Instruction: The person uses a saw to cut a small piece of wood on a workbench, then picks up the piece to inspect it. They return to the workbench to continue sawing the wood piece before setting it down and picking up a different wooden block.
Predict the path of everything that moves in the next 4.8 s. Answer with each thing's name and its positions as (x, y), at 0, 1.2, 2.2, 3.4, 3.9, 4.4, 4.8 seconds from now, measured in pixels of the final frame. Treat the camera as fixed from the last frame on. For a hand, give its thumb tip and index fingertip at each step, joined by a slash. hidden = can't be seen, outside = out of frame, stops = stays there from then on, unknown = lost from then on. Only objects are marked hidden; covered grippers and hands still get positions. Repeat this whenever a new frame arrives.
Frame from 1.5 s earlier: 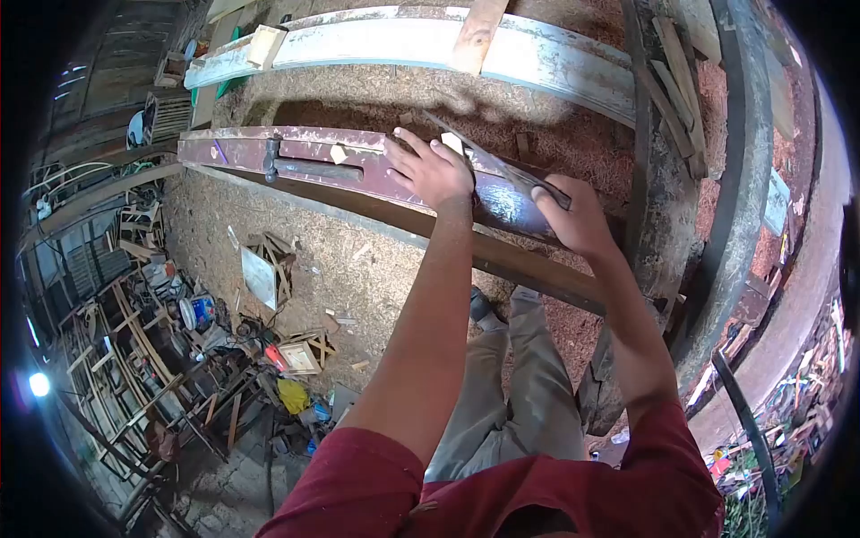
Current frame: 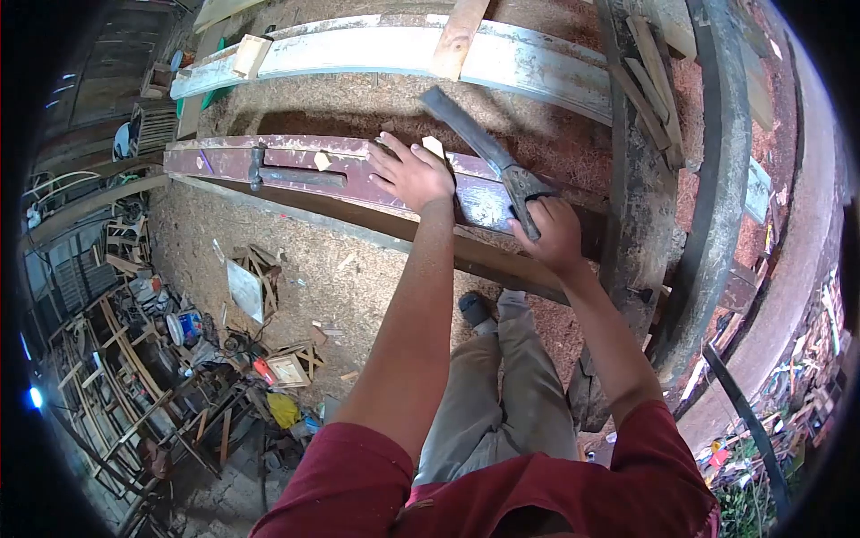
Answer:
hand saw with dark handle: (490, 152) (532, 134) (530, 133) (493, 158) (472, 179) stops
left hand: (415, 147)/(382, 134) (441, 176)/(433, 152) (398, 129)/(364, 116) (399, 137)/(382, 125) (396, 136)/(380, 124) (399, 135)/(383, 127) (397, 135)/(376, 124)
right hand: (510, 225)/(530, 214) (519, 202)/(536, 189) (518, 205)/(537, 190) (527, 205)/(530, 206) (508, 216)/(511, 226) stops

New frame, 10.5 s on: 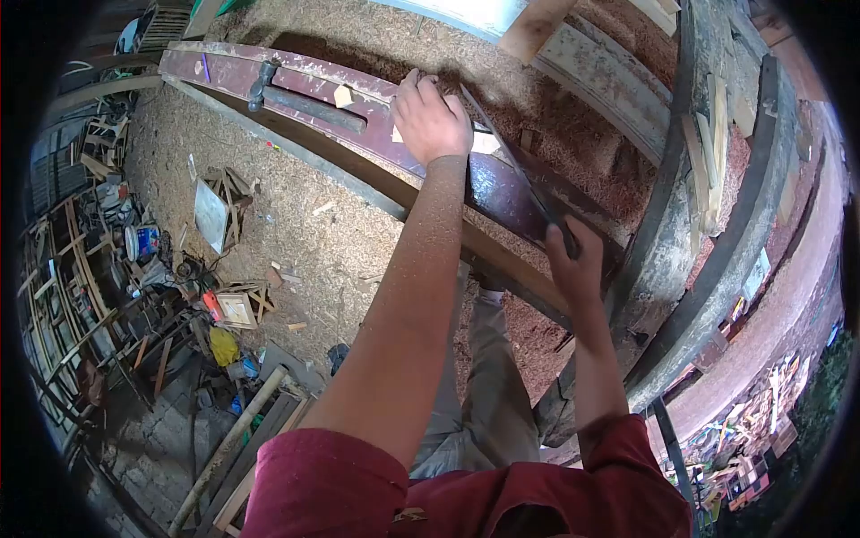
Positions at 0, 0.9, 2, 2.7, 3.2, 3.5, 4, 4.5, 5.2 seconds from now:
hand saw with dark handle: (521, 172) (554, 177) (524, 183) (527, 193) (519, 168) (529, 185) (513, 162) (529, 193) (529, 193)
right hand: (552, 225)/(559, 229) (576, 243)/(579, 242) (555, 236)/(560, 245) (554, 245)/(558, 254) (548, 229)/(554, 238) (555, 242)/(562, 247) (539, 215)/(545, 217) (551, 245)/(557, 249) (550, 245)/(554, 246)

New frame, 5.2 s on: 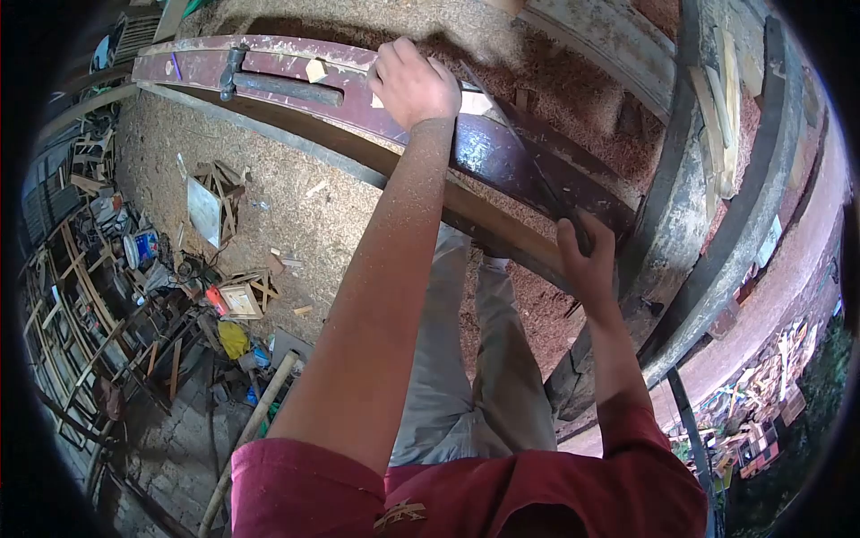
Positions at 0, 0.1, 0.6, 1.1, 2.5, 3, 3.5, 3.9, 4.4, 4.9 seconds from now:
hand saw with dark handle: (528, 155) (520, 141) (513, 129) (524, 151) (528, 162) (509, 127) (517, 139) (523, 155) (533, 153) (510, 125)
right hand: (555, 211)/(559, 211) (555, 205)/(560, 208) (545, 193)/(550, 203) (552, 213)/(557, 219) (548, 224)/(554, 218) (544, 193)/(543, 197) (543, 203)/(541, 211) (549, 218)/(550, 231) (560, 215)/(564, 214) (531, 182)/(534, 195)

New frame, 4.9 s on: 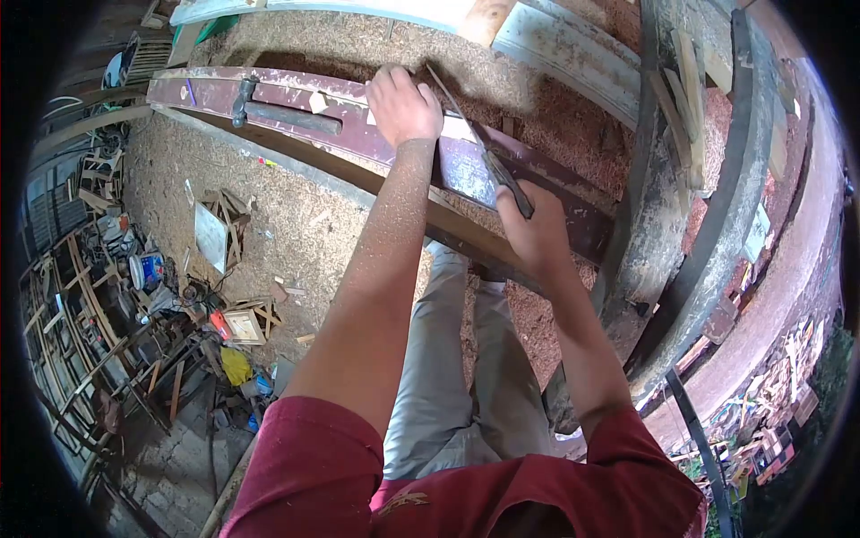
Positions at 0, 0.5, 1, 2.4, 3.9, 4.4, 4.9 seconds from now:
hand saw with dark handle: (481, 143) (457, 123) (440, 116) (450, 118) (478, 124) (489, 130) (491, 127)
small pale strip of wood: (418, 122) (399, 115) (388, 114) (383, 114) (414, 127) (421, 124) (420, 120)
left hand: (421, 84)/(405, 74) (391, 67)/(376, 64) (380, 60)/(363, 64) (374, 62)/(367, 67) (391, 80)/(362, 82) (397, 79)/(366, 82) (402, 80)/(368, 78)
right hand: (502, 190)/(508, 203) (481, 172)/(491, 184) (469, 159)/(481, 171) (480, 161)/(488, 175) (516, 162)/(533, 176) (526, 163)/(539, 175) (544, 174)/(556, 190)

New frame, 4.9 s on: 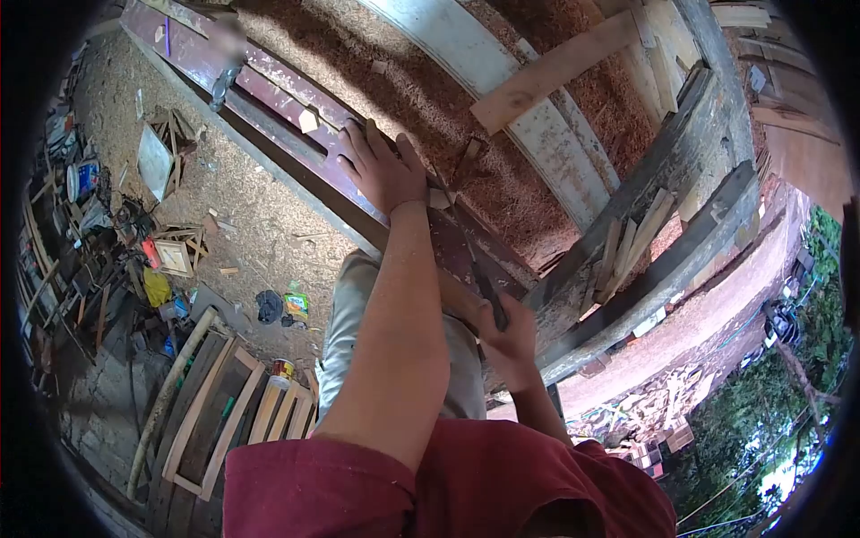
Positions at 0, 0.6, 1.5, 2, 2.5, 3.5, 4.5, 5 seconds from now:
hand saw with dark handle: (462, 239) (452, 205) (463, 226) (458, 218) (466, 234) (472, 242) (468, 229) (465, 222)
left hand: (400, 138)/(368, 122) (410, 133)/(373, 119) (412, 133)/(373, 117) (413, 133)/(377, 117) (412, 132)/(377, 118) (411, 135)/(381, 120) (413, 137)/(382, 122) (413, 136)/(387, 116)
right hand: (486, 304)/(489, 310) (471, 256)/(475, 260) (480, 287)/(484, 290) (478, 277)/(479, 285) (480, 285)/(482, 297) (483, 298)/(486, 309) (483, 288)/(484, 297) (479, 282)/(480, 292)

